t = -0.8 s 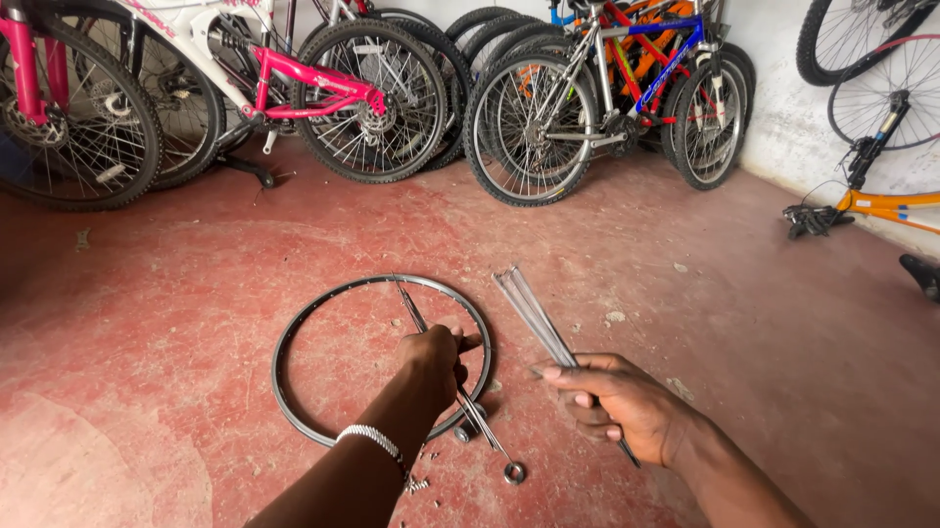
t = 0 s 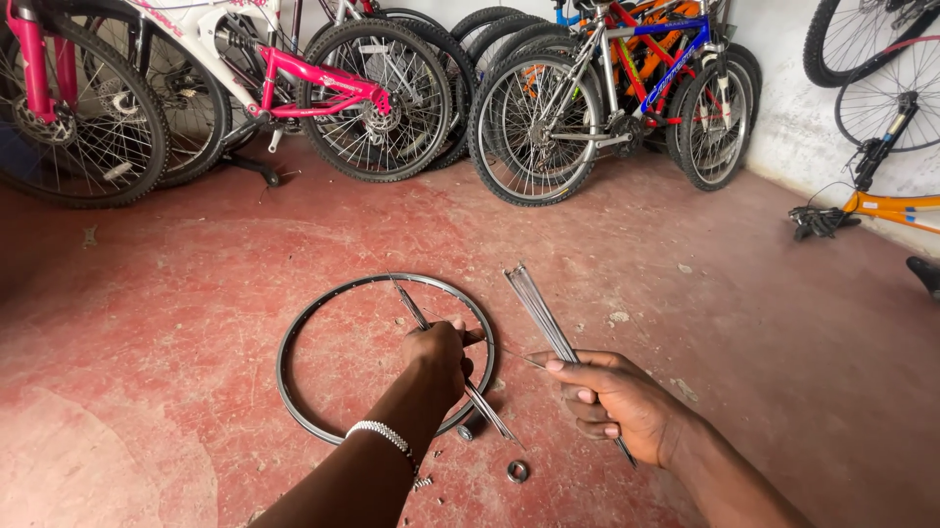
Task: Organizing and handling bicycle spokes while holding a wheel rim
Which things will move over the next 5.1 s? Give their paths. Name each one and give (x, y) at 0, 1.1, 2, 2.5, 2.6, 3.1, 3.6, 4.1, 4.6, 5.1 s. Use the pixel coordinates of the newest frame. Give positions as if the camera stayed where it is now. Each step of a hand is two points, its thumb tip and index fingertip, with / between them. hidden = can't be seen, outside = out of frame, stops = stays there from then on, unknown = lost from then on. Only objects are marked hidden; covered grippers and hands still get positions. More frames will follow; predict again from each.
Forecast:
thick bundle of metal spokes: (570, 364) (560, 395) (553, 395) (569, 370) (598, 341) (651, 280) (616, 289) (563, 340) (528, 350) (519, 344)
thin bundle of metal spokes: (452, 364) (474, 371) (456, 356) (472, 369) (477, 372) (555, 367) (554, 367) (523, 357) (499, 347) (502, 357)
left hand: (453, 325)/(462, 330) (510, 336)/(506, 352) (473, 321)/(479, 323) (460, 312)/(489, 330) (459, 318)/(487, 330) (509, 320)/(541, 333) (519, 319)/(550, 338) (510, 298)/(541, 317) (485, 305)/(504, 313) (485, 322)/(490, 307)
right hand: (559, 371)/(540, 368) (543, 380)/(537, 411) (537, 384)/(560, 421) (562, 352)/(556, 380) (597, 319)/(579, 343) (669, 231)/(647, 304) (624, 238)/(606, 305) (556, 294)/(559, 358) (529, 348)/(542, 381) (541, 343)/(542, 376)

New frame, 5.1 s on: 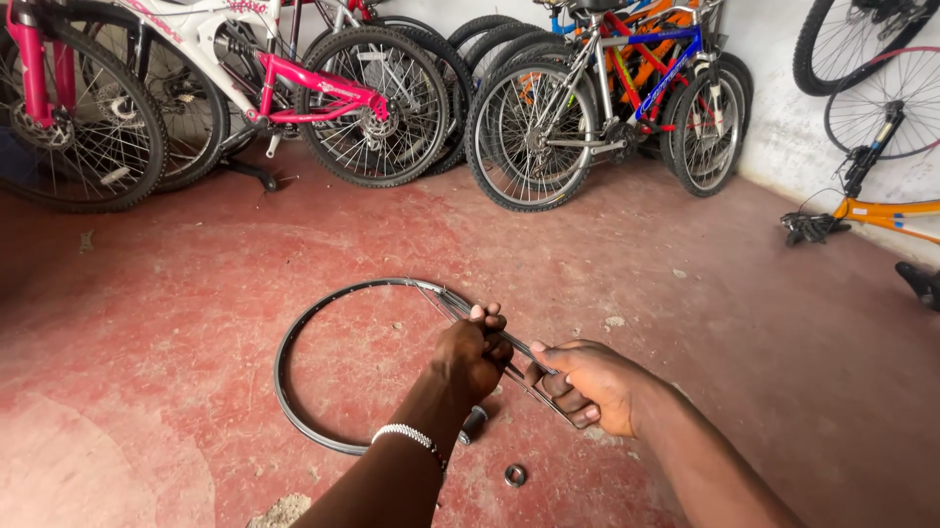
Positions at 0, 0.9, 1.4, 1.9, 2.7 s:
thick bundle of metal spokes: (514, 345) (488, 334) (491, 335) (488, 337) (519, 342)
thin bundle of metal spokes: (496, 358) (466, 348) (466, 353) (467, 355) (469, 345)
left hand: (480, 324)/(485, 309) (441, 312)/(455, 308) (435, 327)/(453, 320) (442, 330)/(451, 326) (434, 307)/(460, 304)
right hand: (535, 344)/(536, 376) (552, 334)/(537, 352) (562, 322)/(538, 327) (556, 330)/(530, 326) (576, 354)/(565, 371)

